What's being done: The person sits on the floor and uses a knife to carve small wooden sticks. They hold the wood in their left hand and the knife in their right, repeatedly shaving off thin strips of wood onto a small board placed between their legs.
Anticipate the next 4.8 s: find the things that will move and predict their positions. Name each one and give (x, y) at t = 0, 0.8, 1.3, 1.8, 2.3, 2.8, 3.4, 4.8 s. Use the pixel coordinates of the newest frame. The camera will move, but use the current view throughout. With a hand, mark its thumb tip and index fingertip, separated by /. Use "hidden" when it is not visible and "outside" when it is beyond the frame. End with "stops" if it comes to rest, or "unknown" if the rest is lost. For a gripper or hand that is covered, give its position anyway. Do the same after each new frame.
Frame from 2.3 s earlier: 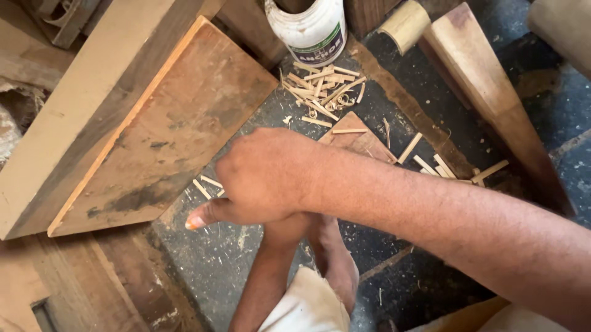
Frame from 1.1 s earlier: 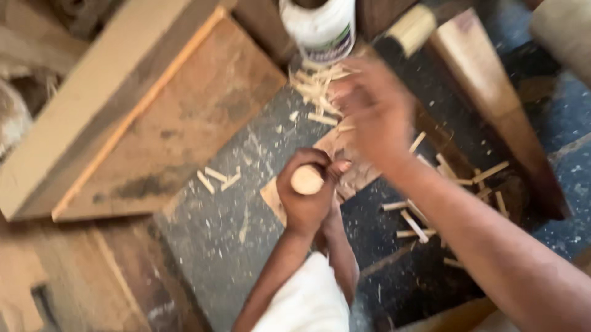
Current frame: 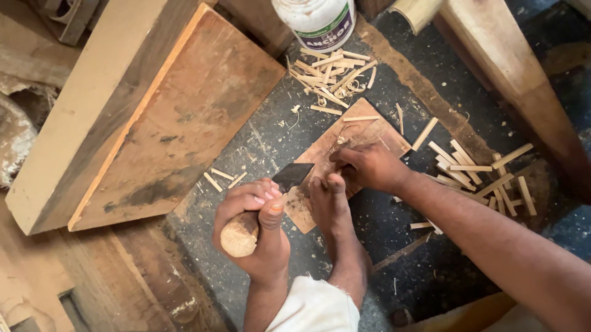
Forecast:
wooden-handled chisel: (257, 217) hidden hidden hidden hidden hidden (261, 188) hidden
left hand: (275, 200)/(261, 204) (319, 157)/(306, 158) (320, 166)/(309, 167) (321, 164)/(310, 165) (324, 163)/(313, 164) (331, 161)/(321, 162) (274, 166)/(261, 170) (315, 174)/(303, 177)
right hand: (342, 173)/(335, 158) (179, 208)/(139, 129) (178, 272)/(237, 215) (147, 294)/(206, 242) (174, 274)/(226, 229) (226, 230)/(266, 196) (347, 139)/(345, 125) (184, 226)/(179, 195)

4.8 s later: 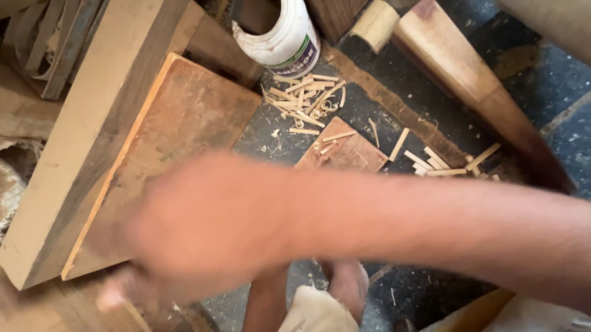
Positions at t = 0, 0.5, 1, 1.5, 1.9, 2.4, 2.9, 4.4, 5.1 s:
left hand: (295, 202)/(283, 206) (294, 208)/(285, 207) (294, 204)/(285, 198) (295, 198)/(288, 188) (277, 196)/(270, 183) (286, 198)/(281, 181) (288, 206)/(284, 185) (300, 194)/(288, 182) (222, 240)/(206, 253)
right hand: (163, 271)/(160, 239) (201, 273)/(231, 246) (193, 251)/(233, 225) (214, 240)/(245, 214) (159, 247)/(207, 205) (177, 250)/(227, 213) (175, 265)/(229, 222) (215, 237)/(238, 207) (328, 191)/(319, 177)

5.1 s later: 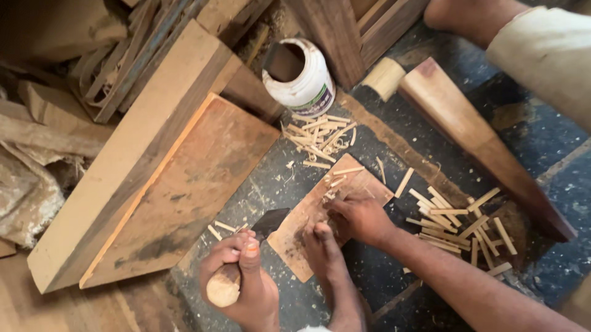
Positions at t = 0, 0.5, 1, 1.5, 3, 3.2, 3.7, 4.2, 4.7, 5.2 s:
wooden-handled chisel: (238, 263) (249, 263) (269, 253) (264, 256) outside outside outside outside outside outside
small wooden stick: hidden (348, 193) (307, 210) (309, 221) hidden hidden hidden hidden hidden hidden
left hand: (250, 243)/(235, 253) (271, 235)/(257, 241) (288, 225)/(271, 210) (286, 232)/(272, 232) (216, 318)/(190, 325) (221, 313)/(195, 321) (222, 314)/(199, 319) (238, 327)/outside (236, 317)/(212, 323) (230, 318)/(207, 323)
right hand: (336, 219)/(329, 206) (338, 197)/(336, 178) (321, 216)/(310, 196) (327, 217)/(313, 195) (334, 224)/(327, 214) (342, 236)/(328, 226) (394, 181)/(398, 171) (459, 207)/(443, 166) (467, 209)/(480, 165) (461, 199)/(453, 160)

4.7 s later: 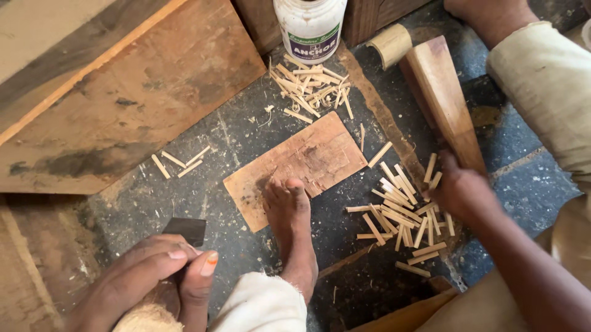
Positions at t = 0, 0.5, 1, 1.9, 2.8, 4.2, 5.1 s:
wooden-handled chisel: (164, 290) (153, 299) (151, 300) (233, 182) (257, 184) (284, 176) (250, 172)
left hand: (205, 254)/(174, 256) (202, 251)/(170, 253) (198, 251)/(168, 252) (283, 153)/(266, 150) (303, 163)/(286, 157) (327, 169)/(314, 155) (302, 162)/(287, 145)
right hand: (425, 186)/(442, 149) (420, 177)/(422, 140) (414, 172)/(415, 146) (309, 183)/(304, 164) (305, 188)/(297, 169) (117, 40)/outside (250, 104)/(251, 31)

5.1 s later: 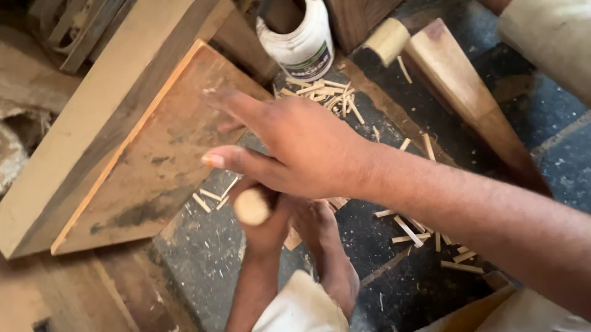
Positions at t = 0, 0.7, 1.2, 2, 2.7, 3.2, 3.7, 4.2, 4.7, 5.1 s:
wooden-handled chisel: (256, 204) (274, 209) (271, 223) (247, 227) (275, 194) hidden hidden hidden hidden (249, 217)
left hand: (301, 187)/(287, 173) (310, 205)/(296, 196) (302, 207)/(288, 203) (273, 212)/(257, 215) (310, 174)/(300, 181) (317, 187)/(307, 185) (316, 184)/(305, 183) (317, 188)/(306, 187) (314, 188)/(305, 188) (277, 201)/(266, 203)
right hand: (217, 169)/(215, 102) (186, 256)/(182, 199) (300, 155)/(284, 127) (321, 204)/(311, 179) (245, 112)/(223, 45) (215, 252)/(200, 192) (203, 235)/(243, 207) (208, 227)/(246, 208) (231, 240)/(258, 219) (343, 150)/(338, 121)

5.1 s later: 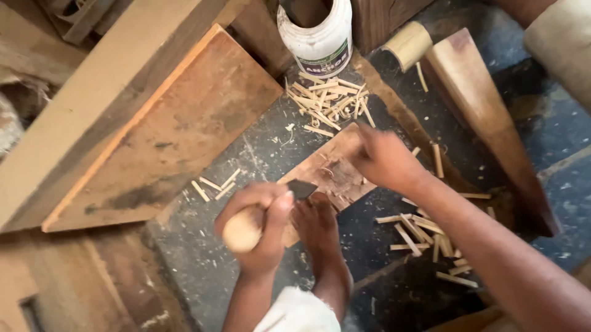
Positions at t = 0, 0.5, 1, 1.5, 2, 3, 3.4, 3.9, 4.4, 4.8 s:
wooden-handled chisel: (258, 219) (232, 259) (231, 261) (232, 262) (261, 230) (298, 216) stops
left hand: (287, 205)/(275, 206) (254, 238)/(242, 247) (249, 243)/(239, 250) (250, 240)/(239, 248) (293, 216)/(279, 216) (337, 204)/(325, 209) stops
right hand: (349, 160)/(345, 131) (335, 183)/(324, 157) (325, 212)/(314, 189) (326, 210)/(313, 186) (337, 192)/(324, 161) (309, 138)/(302, 56) (311, 137)/(303, 54) (313, 136)/(305, 51) (317, 133)/(313, 49) (309, 134)/(301, 47)

